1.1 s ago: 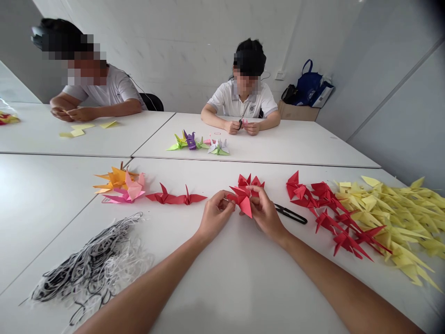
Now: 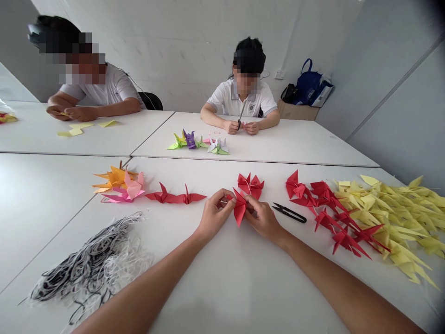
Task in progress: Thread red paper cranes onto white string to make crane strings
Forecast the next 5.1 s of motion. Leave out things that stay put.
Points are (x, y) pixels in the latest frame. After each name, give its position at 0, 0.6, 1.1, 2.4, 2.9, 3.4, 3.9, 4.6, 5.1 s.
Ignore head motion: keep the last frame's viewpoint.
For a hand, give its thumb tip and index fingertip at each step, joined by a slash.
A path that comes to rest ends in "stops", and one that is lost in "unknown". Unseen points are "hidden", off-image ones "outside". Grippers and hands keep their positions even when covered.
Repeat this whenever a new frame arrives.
thin white string: hidden (227, 198) (217, 193) (244, 237) (240, 207) (240, 205) (240, 207) stops
left hand: (235, 199)/(235, 203) (228, 193)/(227, 197) (219, 189)/(216, 198) (251, 232)/(244, 238) (240, 206)/(240, 206) (240, 208)/(245, 200) (242, 210)/(249, 201) stops
right hand: (241, 209)/(241, 212) (242, 211)/(242, 213) (247, 207)/(240, 201) (257, 197)/(245, 198) (249, 201)/(243, 202) (245, 206)/(243, 208) (244, 208)/(244, 212) stops

